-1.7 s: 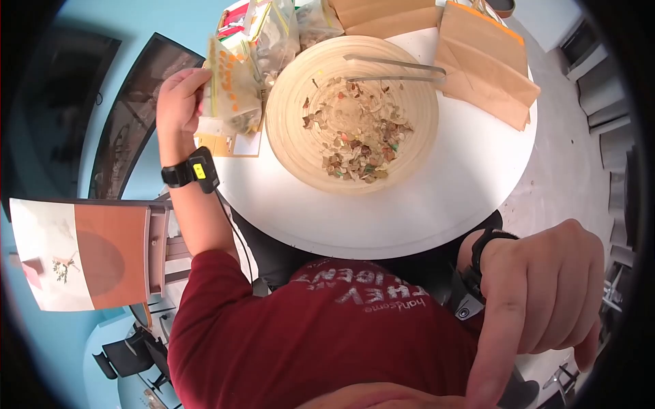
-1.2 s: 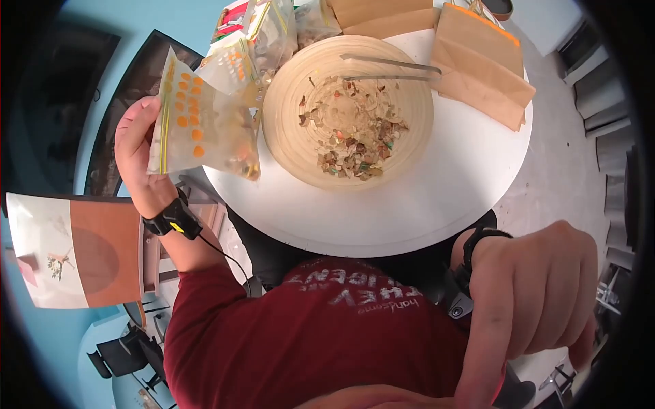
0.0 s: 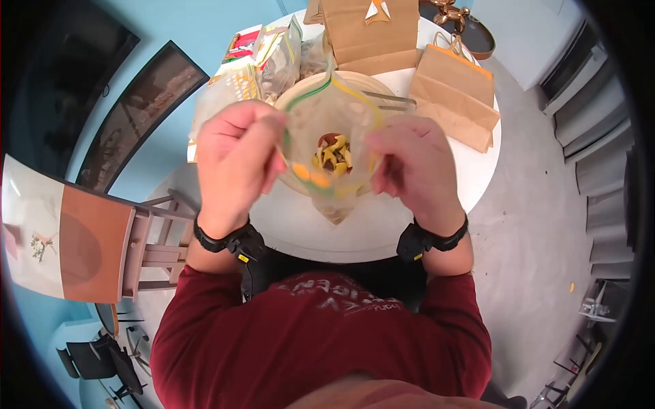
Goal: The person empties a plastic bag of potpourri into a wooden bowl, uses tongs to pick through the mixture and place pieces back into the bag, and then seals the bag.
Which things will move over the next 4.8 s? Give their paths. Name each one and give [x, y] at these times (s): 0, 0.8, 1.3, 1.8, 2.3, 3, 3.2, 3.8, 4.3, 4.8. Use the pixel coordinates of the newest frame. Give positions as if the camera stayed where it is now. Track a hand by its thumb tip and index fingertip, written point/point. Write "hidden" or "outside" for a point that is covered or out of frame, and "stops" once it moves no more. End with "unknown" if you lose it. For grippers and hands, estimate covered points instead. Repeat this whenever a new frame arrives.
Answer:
zip bag with orange print: [332, 143] [370, 146] [369, 89] [373, 97] [376, 115] [370, 108] [366, 107] [365, 99] [314, 80] [228, 74]
left hand: [274, 116]/[282, 130] [369, 154]/[398, 74] [364, 45]/[368, 26] [320, 75]/[319, 54] [323, 125]/[317, 97] [318, 128]/[313, 101] [319, 130]/[317, 105] [316, 128]/[313, 115] [289, 115]/[288, 113] [214, 108]/[215, 103]
right hand: [372, 130]/[375, 160] [407, 112]/[401, 135] [445, 80]/[433, 108] [435, 87]/[418, 91] [413, 95]/[412, 84] [397, 104]/[401, 59] [393, 107]/[398, 67] [394, 95]/[383, 83] [400, 92]/[400, 61] [414, 88]/[408, 71]

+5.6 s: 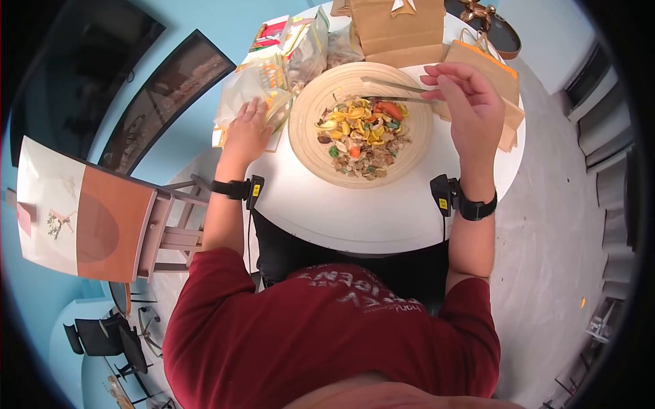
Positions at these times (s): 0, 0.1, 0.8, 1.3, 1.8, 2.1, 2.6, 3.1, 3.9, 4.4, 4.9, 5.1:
zip bag with orange print: [252, 94] [252, 93] [249, 99] [255, 92] [280, 109] stops
clear zip bag with green seal: [306, 51] [306, 51] [306, 51] [306, 51] [312, 46] [302, 34] [359, 44] [395, 75] [418, 100] [408, 91] [365, 76] [351, 71]
left hand: [272, 127]/[263, 102] [276, 131]/[268, 107] [281, 112]/[271, 83] [289, 105]/[272, 81] [313, 31]/[303, 48] [269, 8]/[267, 23] outside [321, 75]/[327, 81] [380, 144]/[368, 84] [389, 112]/[390, 95] [326, 71]/[328, 64] [308, 65]/[312, 57]
right hand: [444, 77]/[437, 67] [446, 77]/[438, 67] [444, 79]/[435, 72] [445, 80]/[437, 74] [440, 81]/[434, 76] [427, 87]/[421, 86] [383, 115]/[363, 89] [454, 74]/[444, 78] [434, 78]/[430, 76] [422, 83]/[419, 66] [425, 85]/[421, 71] [423, 86]/[419, 74]

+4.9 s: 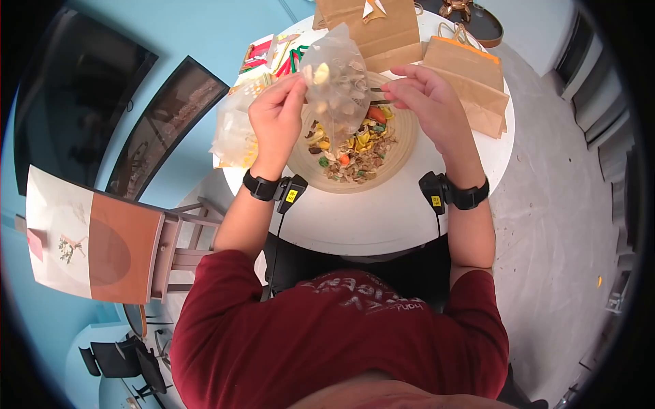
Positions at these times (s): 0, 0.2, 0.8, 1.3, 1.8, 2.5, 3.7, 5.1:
clear zip bag with green seal: [336, 84] [323, 82] [312, 75] [321, 73] [321, 74] [311, 72] [308, 71] [280, 72]
left hand: [302, 84]/[304, 78] [285, 81]/[289, 73] [269, 78]/[276, 69] [297, 84]/[278, 59] [315, 68]/[310, 61] [246, 54]/[271, 42] [270, 58]/[269, 44] [216, 93]/[231, 83]
right hand: [394, 83]/[392, 71] [393, 85]/[391, 74] [387, 91]/[386, 80] [372, 108]/[369, 95] [371, 112]/[363, 83] [370, 112]/[366, 87] [359, 128]/[347, 86] [372, 121]/[361, 103]

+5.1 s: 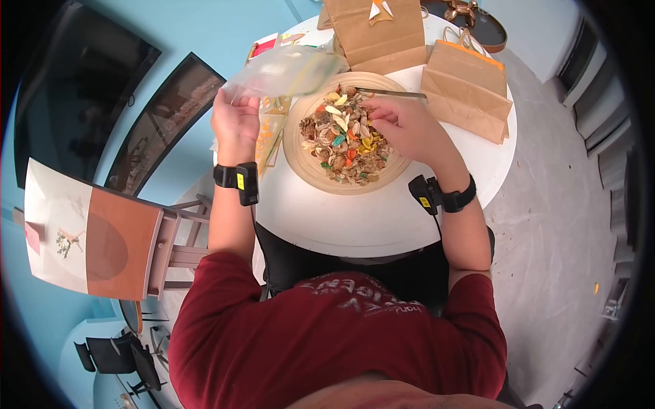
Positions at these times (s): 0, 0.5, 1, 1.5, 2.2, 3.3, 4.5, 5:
left hand: [220, 90]/[235, 81] [250, 103]/[266, 106] [254, 94]/[251, 95] [262, 116]/[265, 119] [294, 116]/[294, 110] [339, 84]/[349, 84] [344, 93]/[345, 85] [337, 80]/[336, 76]
right hand: [377, 124]/[366, 105] [371, 127]/[367, 112] [371, 129]/[369, 108] [366, 137]/[362, 118] [364, 141]/[361, 123] [288, 203]/[292, 197] [286, 220]/[294, 216] [285, 219]/[281, 171]

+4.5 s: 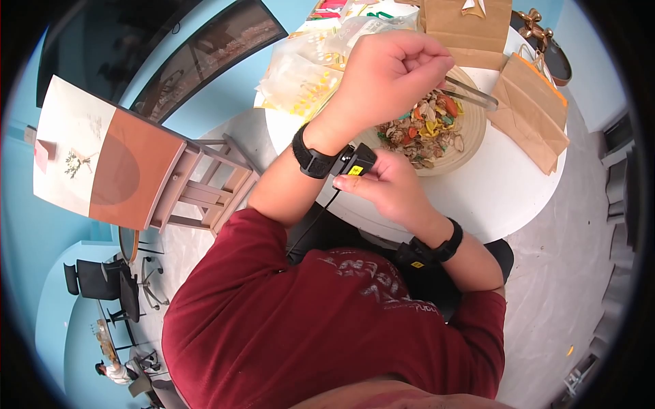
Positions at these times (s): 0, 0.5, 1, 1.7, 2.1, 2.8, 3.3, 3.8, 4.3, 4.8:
left hand: [446, 70]/[447, 63] [440, 54]/[437, 49] [450, 56]/[456, 57] [454, 62]/[452, 62] [412, 55]/[420, 60] [479, 233]/[473, 222] [481, 236]/[475, 229] [477, 199]/[479, 207] [475, 200]/[470, 203] [477, 200]/[472, 200]
right hand: [337, 182]/[345, 180] [339, 182]/[344, 128] [344, 179]/[346, 129] [358, 167]/[351, 134] [436, 111]/[418, 90] [513, 88]/[515, 77] [508, 111]/[515, 104] [518, 123]/[505, 125] [502, 142]/[484, 149] [457, 139]/[449, 144]

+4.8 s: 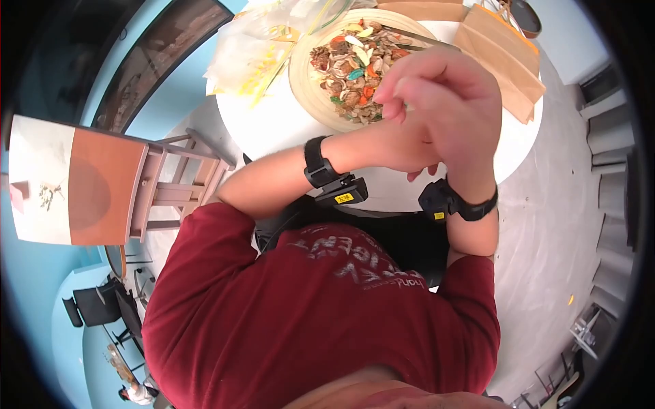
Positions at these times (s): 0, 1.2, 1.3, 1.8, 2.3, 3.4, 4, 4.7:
left hand: [448, 155]/[443, 156] [421, 128]/[413, 132] [422, 126]/[414, 130] [422, 119]/[412, 125] [424, 108]/[413, 116] outside outside outside
right hand: [407, 84]/[399, 91] [336, 145]/[322, 108] [339, 144]/[325, 107] [338, 136]/[316, 105] [332, 123]/[323, 93] [328, 89]/[362, 49] [311, 101]/[308, 85] [320, 94]/[305, 82]

